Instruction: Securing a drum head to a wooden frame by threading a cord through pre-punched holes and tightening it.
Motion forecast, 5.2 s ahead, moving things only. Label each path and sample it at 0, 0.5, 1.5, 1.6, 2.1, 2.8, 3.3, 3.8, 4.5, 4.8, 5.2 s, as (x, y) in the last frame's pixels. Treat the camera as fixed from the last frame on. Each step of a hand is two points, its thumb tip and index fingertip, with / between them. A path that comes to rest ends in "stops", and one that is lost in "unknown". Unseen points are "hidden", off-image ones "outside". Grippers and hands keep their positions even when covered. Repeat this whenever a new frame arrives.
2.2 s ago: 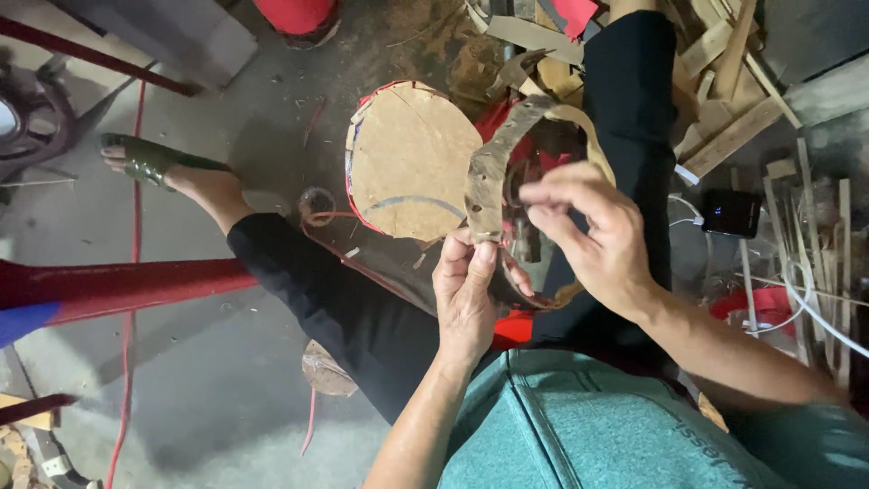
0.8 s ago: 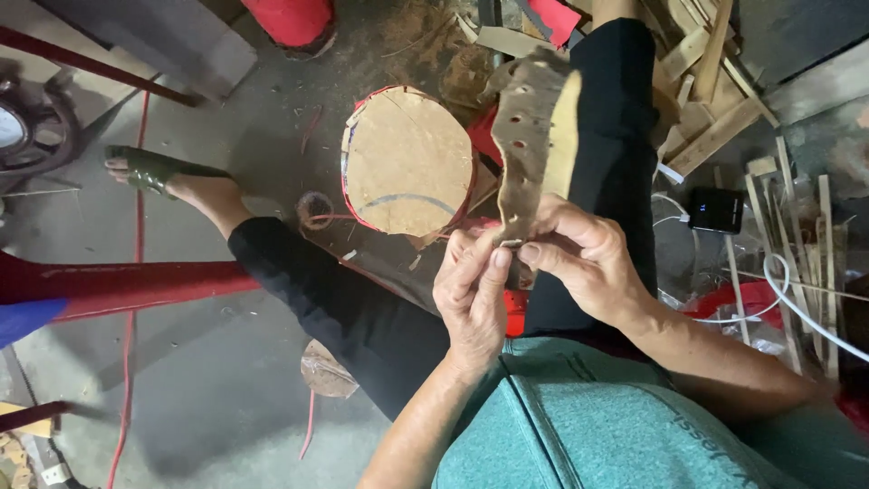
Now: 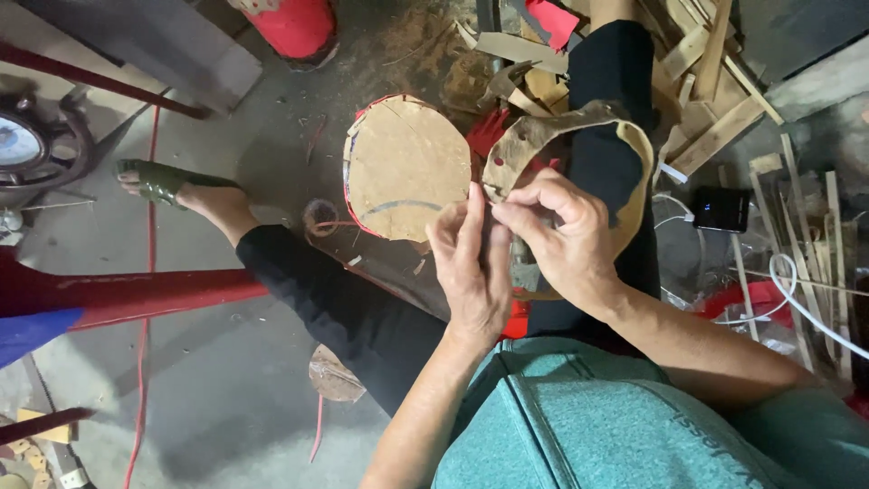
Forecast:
perforated rawhide ring: (523, 139) (500, 122) (508, 207) (475, 124) (499, 130) (510, 125) (510, 124) (503, 150) (373, 152) (395, 122) (529, 112)
short pink-red cord: hidden hidden hidden (481, 223) (491, 253) (484, 248) (482, 249) (457, 237) (411, 216) (417, 225) (414, 267)
left hand: (506, 226)/(479, 185) (435, 201)/(437, 195) (460, 223)/(481, 218) (455, 224)/(475, 214) (471, 241)/(489, 237) (471, 240)/(491, 227) (463, 248)/(485, 235) (451, 248)/(484, 225) (397, 219)/(402, 213) (394, 224)/(405, 220) (393, 242)/(407, 249)
right hand: (501, 204)/(508, 209) (552, 257)/(542, 187) (473, 208)/(470, 207) (469, 208)/(465, 213) (482, 232)/(479, 240) (491, 245)/(483, 241) (498, 255)/(463, 231) (480, 250)/(466, 241) (427, 220)/(419, 213) (448, 209)/(440, 207) (441, 260)/(434, 248)

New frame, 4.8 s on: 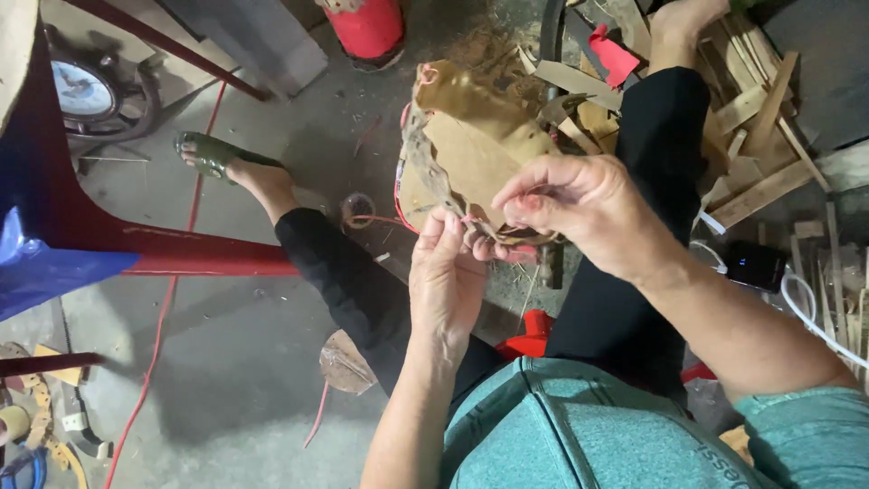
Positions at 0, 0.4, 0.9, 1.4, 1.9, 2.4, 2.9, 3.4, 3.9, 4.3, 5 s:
perforated rawhide ring: (468, 115) (613, 124) (635, 133) (653, 149) (652, 158) (708, 175) (735, 257) (742, 249) (752, 267) (766, 271) (777, 263)
short pink-red cord: (471, 220) (466, 259) (474, 265) (490, 269) (498, 269) (502, 252) (506, 236) (509, 221) (511, 231) (523, 232) (538, 234)
left hand: (449, 215)/(459, 213) (448, 232)/(458, 241) (464, 251)/(466, 231) (476, 250)/(478, 261) (483, 249)/(489, 243) (461, 256)/(479, 253) (474, 238)/(497, 235) (472, 237)/(495, 228) (479, 238)/(502, 247) (492, 242)/(514, 250) (506, 245)/(527, 239)
right hand: (512, 208)/(504, 204) (496, 257)/(492, 244) (484, 258)/(485, 255) (493, 263)/(498, 262) (500, 261)/(502, 263) (490, 252)/(494, 260) (509, 236)/(511, 234) (512, 237)/(508, 239) (524, 235)/(531, 240) (534, 240)/(541, 243) (549, 249)/(557, 249)

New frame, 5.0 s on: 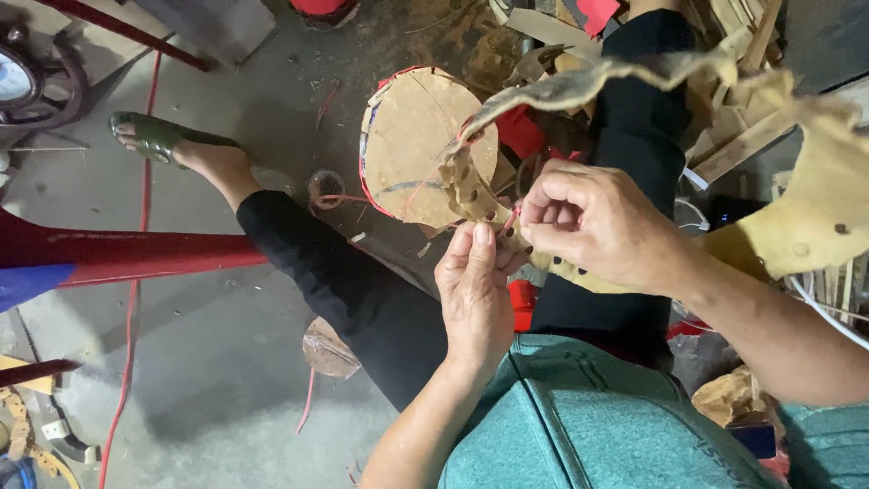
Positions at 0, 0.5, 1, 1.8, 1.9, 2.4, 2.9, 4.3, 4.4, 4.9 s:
perforated rawhide ring: (767, 234) (762, 228) (763, 236) (769, 242) (770, 240) (769, 237) (771, 225) (796, 237) (797, 233) (792, 243)
short pink-red cord: (513, 216) (515, 202) (510, 211) (519, 214) (518, 214) (531, 208) (526, 203) (530, 207) (528, 207) (516, 205)
left hand: (480, 230)/(502, 221) (485, 226)/(505, 206) (477, 222)/(502, 223) (486, 225)/(510, 235) (490, 224)/(515, 231) (498, 223)/(522, 228) (491, 215)/(512, 222) (496, 219)/(521, 227) (495, 218)/(520, 226) (483, 219)/(498, 227)
right hand: (526, 232)/(534, 231) (517, 222)/(523, 222) (515, 220)/(523, 210) (533, 226)/(542, 222) (530, 222)/(535, 226) (530, 214)/(544, 210) (532, 211)/(536, 215) (546, 226)/(550, 228) (544, 224)/(549, 225) (550, 215)/(544, 197)

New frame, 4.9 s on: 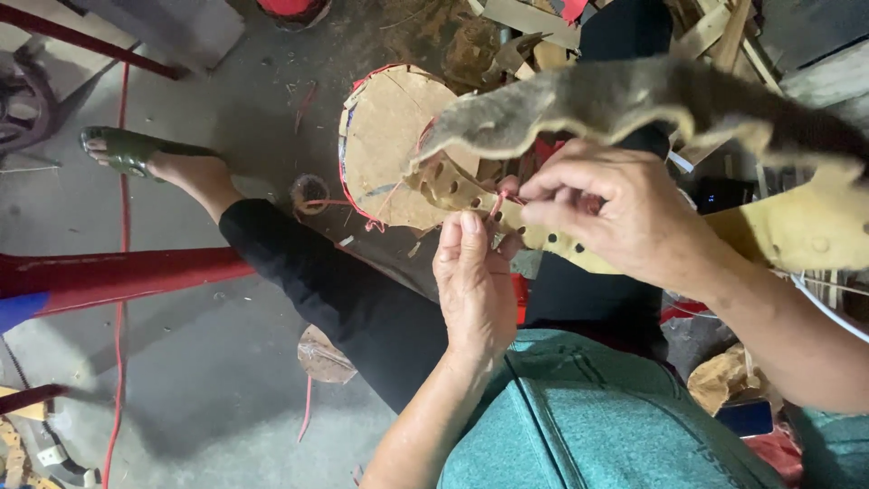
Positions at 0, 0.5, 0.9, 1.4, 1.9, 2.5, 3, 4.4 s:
perforated rawhide ring: (781, 231) (788, 237) (800, 189) (638, 325) (775, 240) (781, 208) (793, 203) (819, 202)
short pink-red cord: (501, 202) (505, 211) (520, 231) (523, 232) (525, 232) (518, 230) (523, 232) (538, 231)
left hand: (467, 220)/(483, 227) (470, 225)/(474, 208) (500, 237)/(504, 183) (491, 248)/(492, 247) (513, 236)/(514, 214) (495, 233)/(498, 202) (496, 238)/(496, 209) (509, 238)/(513, 206)
right hand: (536, 211)/(528, 193) (547, 224)/(555, 223) (547, 242)/(566, 251) (562, 236)/(566, 250) (544, 254)/(556, 261) (572, 273)/(549, 262) (557, 252)/(541, 241) (558, 245)/(558, 228)

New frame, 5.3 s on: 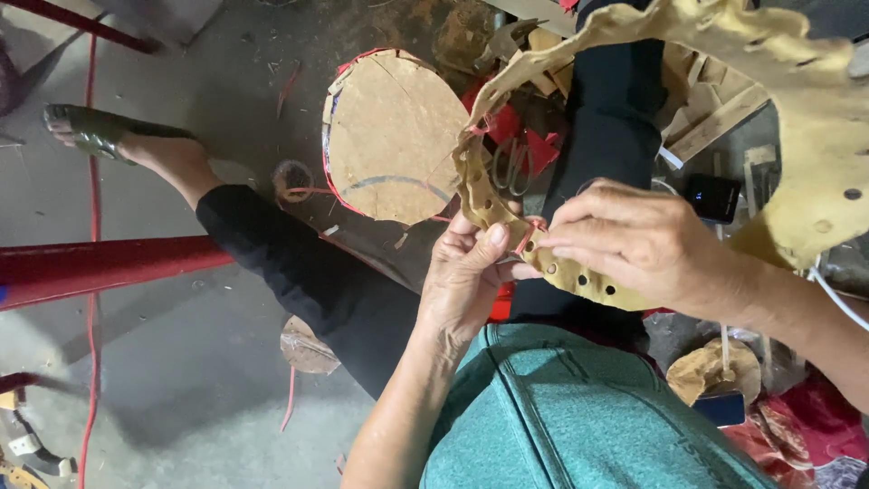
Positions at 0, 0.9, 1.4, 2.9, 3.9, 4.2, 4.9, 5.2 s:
perforated rawhide ring: (808, 204) (816, 192) (782, 157) (795, 159) (764, 140) (808, 156) (804, 160) (788, 134)
short pink-red cord: (531, 230) (521, 240) hidden (534, 221) (536, 219) (537, 218) (541, 224) (513, 207)
left hand: (501, 230)/(511, 205) (497, 224)/(509, 197) (504, 225)/(504, 222) (511, 235)/(506, 203) (517, 239)/(506, 204) (513, 235)/(510, 202) (519, 237)/(511, 217) (483, 225)/(484, 196)
right hand: (560, 251)/(550, 239) (545, 240)/(548, 238) (539, 246)/(539, 234) (553, 243)/(554, 242) (552, 244)/(552, 240) (559, 247)/(561, 246) (552, 249)/(557, 229) (565, 233)/(555, 216)

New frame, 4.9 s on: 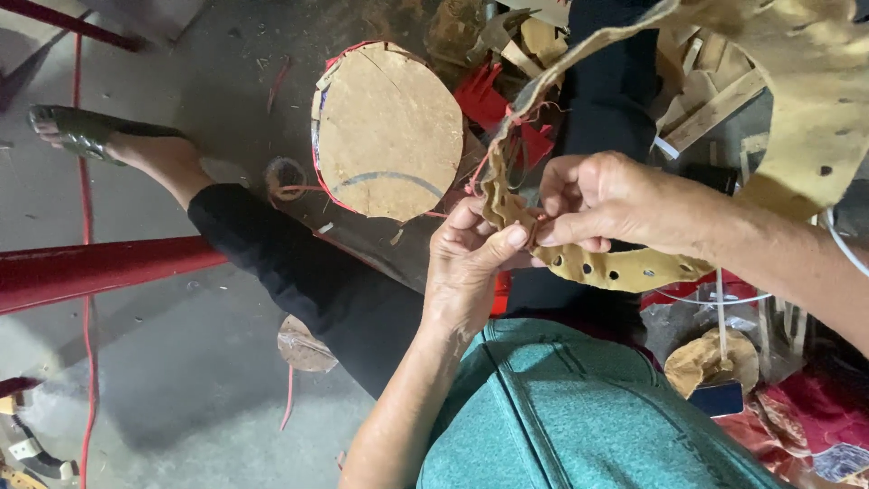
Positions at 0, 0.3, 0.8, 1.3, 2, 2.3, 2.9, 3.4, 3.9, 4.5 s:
perforated rawhide ring: (808, 149) (792, 123) (791, 94) (828, 137) (784, 200) (759, 208) (776, 196) (761, 194) (778, 142) (766, 141)
short pink-red cord: (539, 217) (511, 200) (495, 204) (514, 214) (518, 208) (513, 211) (525, 218) (527, 216) (530, 196) (523, 198)
left hand: (517, 231)/(509, 211) (480, 219)/(481, 190) (459, 221)/(465, 190) (478, 230)/(478, 193) (490, 221)/(499, 187) (484, 214)/(493, 189) (493, 213)/(494, 183) (495, 217)/(496, 188) (484, 218)/(479, 195) (463, 213)/(460, 196)
right hand: (550, 244)/(555, 223) (563, 227)/(554, 210) (583, 275)/(590, 272) (556, 263)/(544, 259) (531, 221)/(521, 219) (526, 221)/(516, 218) (539, 226)/(537, 205) (535, 226)/(537, 208) (579, 193)/(568, 179) (585, 190)/(588, 194)

